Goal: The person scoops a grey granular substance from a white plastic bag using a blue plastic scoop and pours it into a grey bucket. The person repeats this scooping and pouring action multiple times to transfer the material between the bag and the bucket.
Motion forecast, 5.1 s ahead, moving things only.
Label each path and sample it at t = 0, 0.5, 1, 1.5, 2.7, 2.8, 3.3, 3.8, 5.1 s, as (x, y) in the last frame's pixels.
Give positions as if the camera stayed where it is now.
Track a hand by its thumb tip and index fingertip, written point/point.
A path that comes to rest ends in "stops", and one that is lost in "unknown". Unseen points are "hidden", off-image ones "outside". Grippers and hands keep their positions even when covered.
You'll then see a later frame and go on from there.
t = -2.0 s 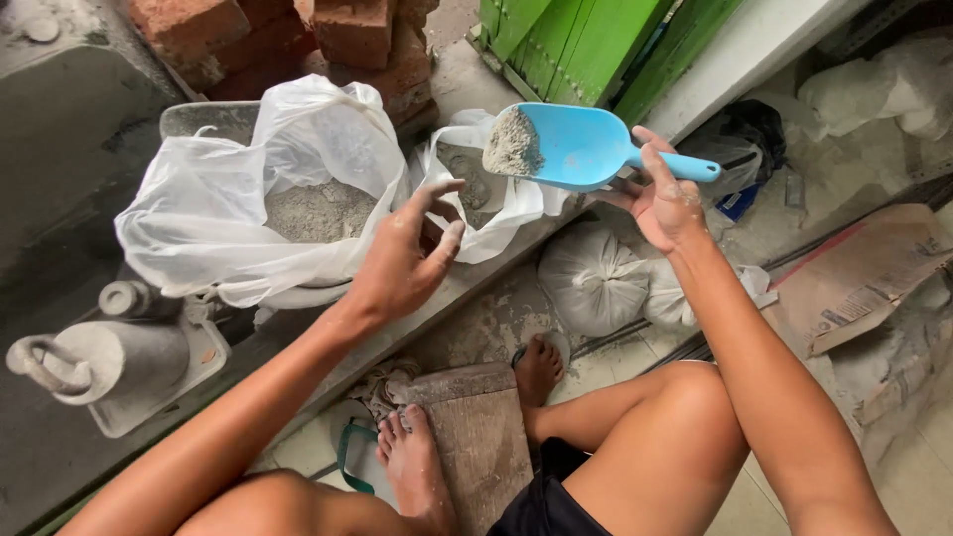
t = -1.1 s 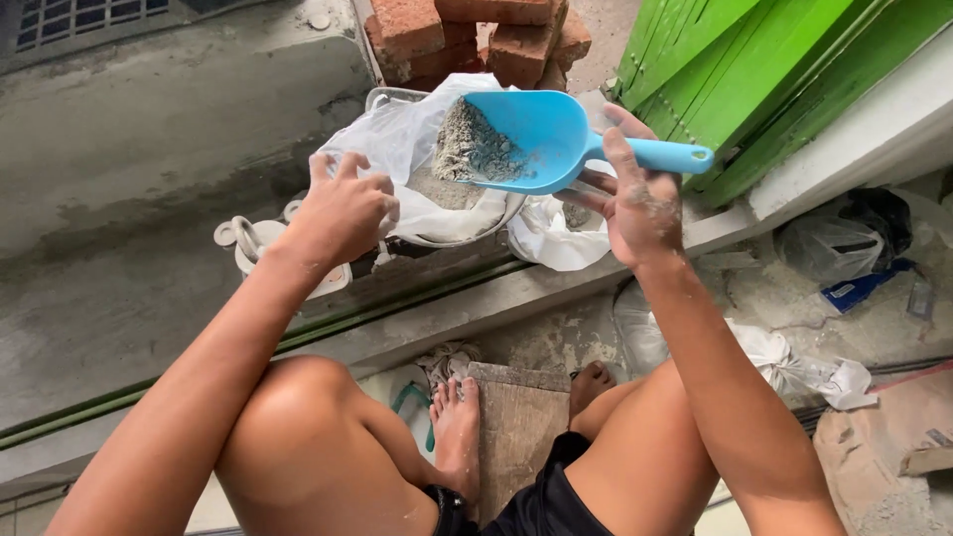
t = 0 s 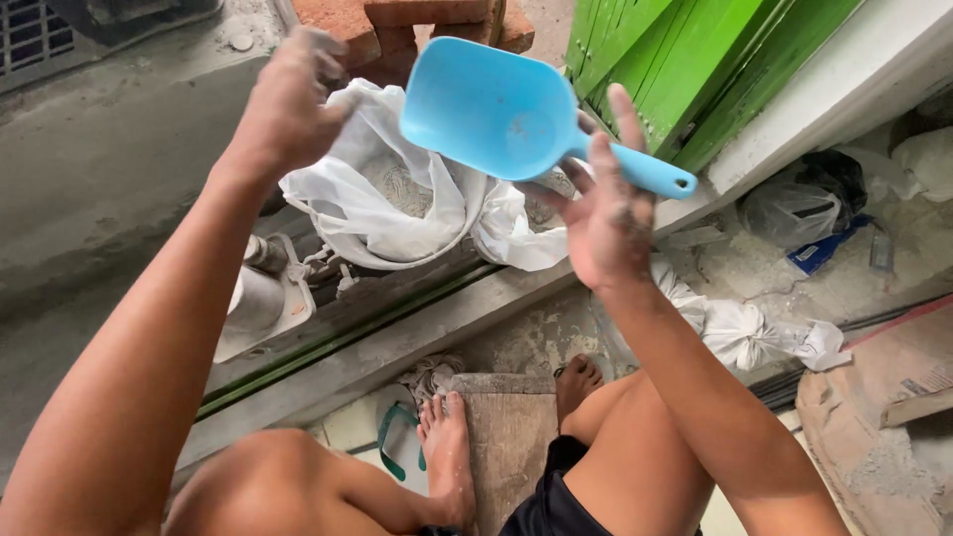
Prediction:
blue plastic scoop: (514, 119) (578, 142) (564, 159) (604, 182) (591, 195) (603, 190) (642, 147) (551, 181) (472, 122)
small white plastic bag: (524, 223) (524, 223) (524, 223) (524, 223) (537, 173) (539, 176) (528, 222) stops
left hand: (365, 97)/(344, 53) (375, 98)/(399, 101) (390, 145)/(331, 98) (349, 119)/(328, 106) (530, 259)/(541, 230) (529, 257)/(544, 224) (524, 138)/(527, 99) (381, 193)/(330, 166) (344, 96)/(332, 90)
right hand: (600, 142)/(620, 90) (656, 157)/(665, 125) (652, 167)/(656, 137) (628, 177)/(633, 151) (639, 189)/(635, 179) (656, 189)/(650, 178) (726, 157)/(705, 144) (660, 159)/(621, 153) (559, 135)/(565, 96)

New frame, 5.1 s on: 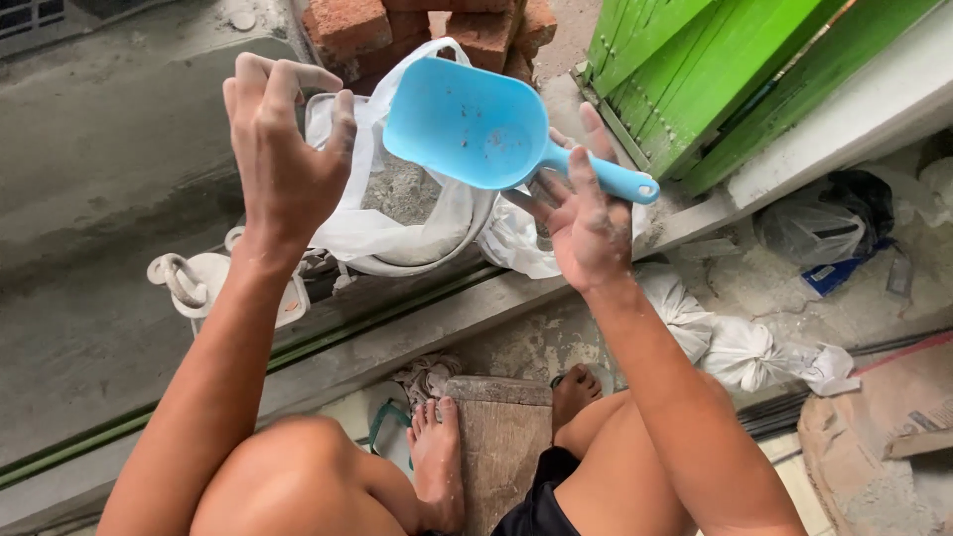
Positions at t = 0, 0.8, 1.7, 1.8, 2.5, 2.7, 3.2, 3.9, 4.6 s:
blue plastic scoop: (484, 131) (619, 168) (563, 243) (561, 239) (585, 202) (589, 206) (629, 201) (528, 133) (437, 179)
large translucent white plastic bag: (395, 186) (387, 161) (384, 178) stops
small white plastic bag: (521, 235) (521, 235) (563, 204) (565, 202) (556, 178) (555, 180) (537, 194) (561, 208) (561, 208)
left hand: (344, 96)/(330, 89) (450, 225)/(414, 191) (523, 284)/(530, 276) (521, 292)/(524, 289) (528, 268)/(533, 265) (527, 269)/(530, 264) (550, 266)/(562, 266) (338, 192)/(279, 170) (329, 151)/(277, 182)
right hand: (579, 154)/(588, 108) (687, 174)/(682, 151) (573, 225)/(580, 226) (569, 228)/(577, 226) (609, 205)/(611, 197) (621, 213)/(623, 206) (684, 215)/(677, 207) (616, 126)/(591, 107) (473, 186)/(479, 146)

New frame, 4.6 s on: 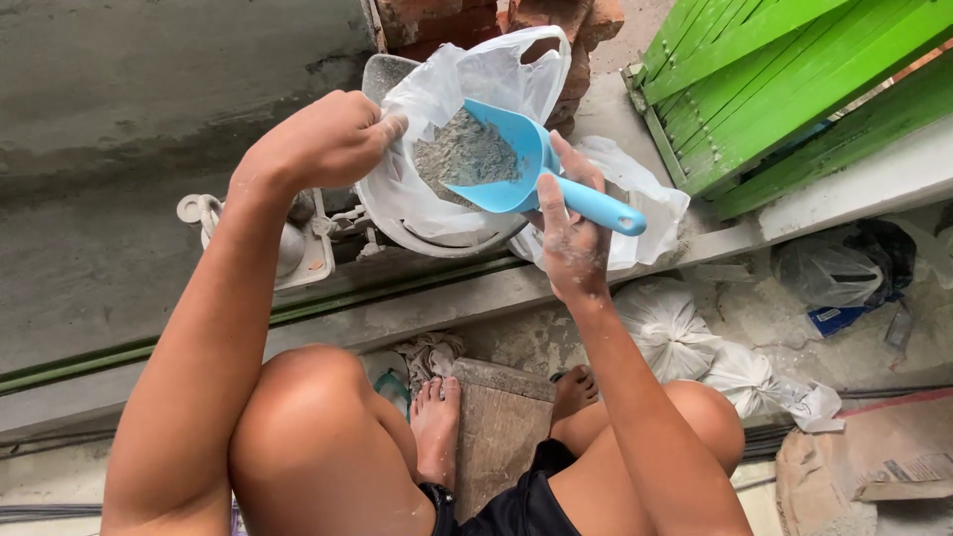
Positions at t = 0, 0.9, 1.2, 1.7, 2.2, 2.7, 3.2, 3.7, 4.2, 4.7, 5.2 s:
blue plastic scoop: (509, 167) (665, 134) (693, 148) (724, 186) (744, 194) (655, 223) (606, 216) (610, 221) (631, 227) (699, 224) (665, 163)
large translucent white plastic bag: (447, 149) (463, 134) (453, 142) (454, 133) (491, 134) (474, 167) stops
small white plastic bag: (625, 201) (625, 201) (625, 201) (625, 201) (625, 201) (597, 212) (606, 204) (607, 196) (610, 209) (621, 251) (621, 251)
left hand: (402, 118)/(349, 143) (497, 228)/(471, 195) (458, 198)/(482, 223) (451, 202)/(468, 224) (516, 206)/(486, 210) (529, 300)/(562, 262) (528, 293)/(530, 279) (529, 298)/(539, 268) (543, 307)/(550, 260) (615, 186)/(621, 175) (468, 132)/(415, 59)
right hand: (548, 181)/(558, 140) (728, 166)/(730, 142) (761, 187)/(765, 163) (792, 225)/(794, 201) (826, 234)/(817, 210) (667, 222)/(682, 201) (609, 218)/(620, 204) (633, 227)/(641, 218) (668, 244)/(671, 230) (764, 249)/(751, 222) (766, 183)/(733, 151)

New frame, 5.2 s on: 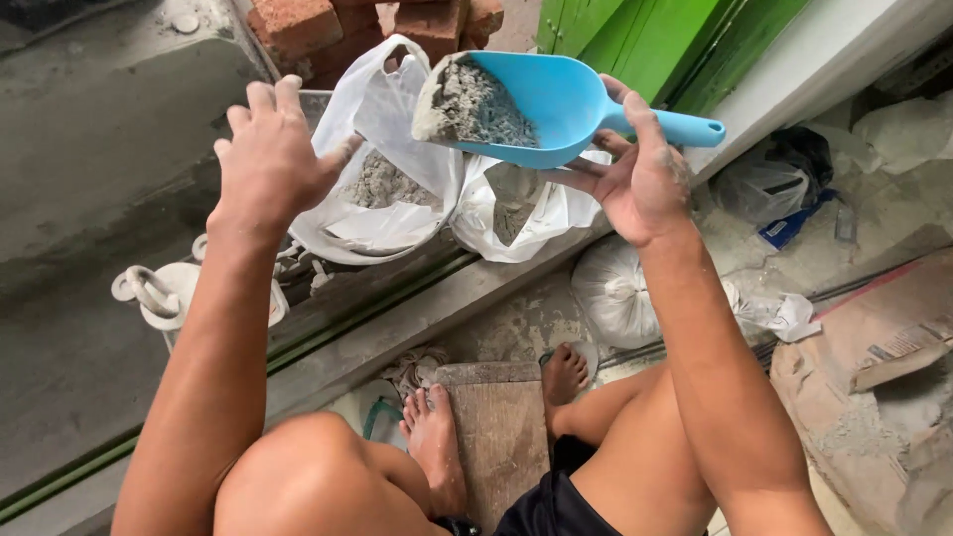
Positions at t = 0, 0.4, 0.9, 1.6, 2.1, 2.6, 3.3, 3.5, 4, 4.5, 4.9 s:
blue plastic scoop: (543, 112) (459, 129) (408, 151) (367, 119) (466, 57) (572, 130) (530, 188) (533, 183) (537, 185) (560, 188) (600, 174)
large translucent white plastic bag: (380, 167) (363, 167) (357, 148) (343, 164) (369, 155) stops
small white plastic bag: (518, 205) (518, 205) (518, 205) (518, 205) (518, 205) (522, 180) (514, 150) (511, 148) (516, 149) (513, 147) (520, 195)
left hand: (360, 136)/(290, 81) (313, 165)/(300, 152) (289, 119)/(281, 120) (264, 104)/(262, 136) (349, 77)/(334, 43) (489, 250)/(500, 214) (498, 211)/(493, 216) (498, 209)/(496, 214) (501, 214)/(501, 210) (504, 213)/(505, 202) (503, 199)/(506, 173)
right hand: (629, 102)/(600, 85) (524, 106)/(510, 89) (419, 146)/(422, 114) (397, 159)/(378, 124) (557, 76)/(553, 60) (613, 128)/(610, 115) (546, 178)/(545, 164) (555, 173)/(553, 161) (561, 182)/(556, 174) (604, 188)/(599, 176) (656, 179)/(648, 166)

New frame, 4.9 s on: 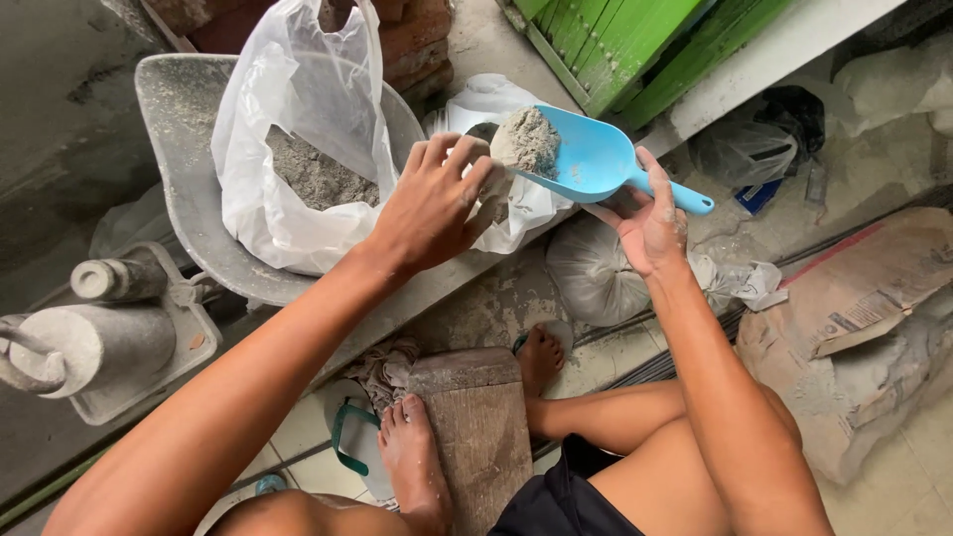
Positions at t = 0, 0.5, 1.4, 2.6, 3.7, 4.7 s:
blue plastic scoop: (588, 158) (584, 99) (427, 177) (352, 218) (566, 200) (525, 138)
large translucent white plastic bag: (305, 152) (311, 152) (291, 177) (283, 201) (304, 166) (298, 167)
left hand: (482, 206)/(487, 178) (371, 211)/(356, 193) (335, 276)/(337, 262) (309, 295)/(313, 283) (406, 172)/(380, 160) (459, 243)/(454, 247)
right hand: (653, 170)/(642, 149) (702, 119)/(664, 88) (495, 160)/(483, 123) (381, 260)/(354, 224) (599, 188)/(600, 164) (529, 152)/(530, 140)

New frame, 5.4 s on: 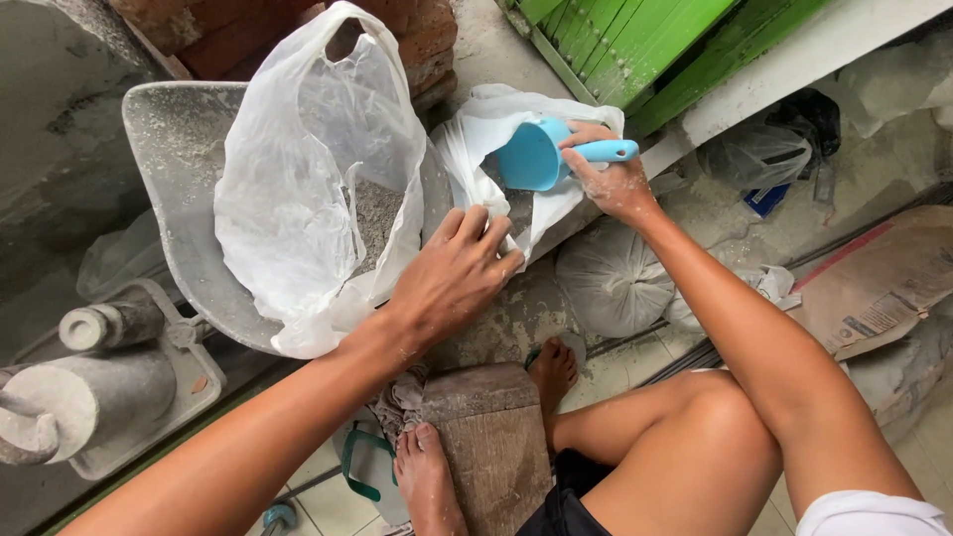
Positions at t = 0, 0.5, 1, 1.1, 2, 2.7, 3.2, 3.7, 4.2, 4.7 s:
blue plastic scoop: (542, 155) (529, 162) (550, 156) (562, 152) (611, 108) (522, 96) (438, 213) (360, 251) (479, 151) (680, 127)
large translucent white plastic bag: (320, 186) (320, 186) (320, 186) (320, 186) (320, 186) (312, 220) (302, 233) (307, 267) (333, 249) (356, 224)
small white plastic bag: (514, 164) (512, 154) (539, 173) (545, 186) (623, 395) stops
left hand: (498, 259)/(501, 259) (499, 252)/(508, 253) (490, 262)/(508, 236) (483, 258)/(503, 227) (353, 228)/(211, 117) (211, 166)/(232, 194) (177, 152)/(194, 196) (153, 199)/(140, 194) (338, 357)/(355, 340) (250, 231)/(260, 228)
right hand: (562, 151)/(562, 144) (553, 150)/(547, 150) (601, 145)/(588, 145) (624, 138)/(608, 140) (739, 103)/(687, 106) (730, 115)/(642, 100) (548, 201)/(513, 191) (404, 299)/(370, 299) (635, 177)/(614, 85) (818, 162)/(810, 101)

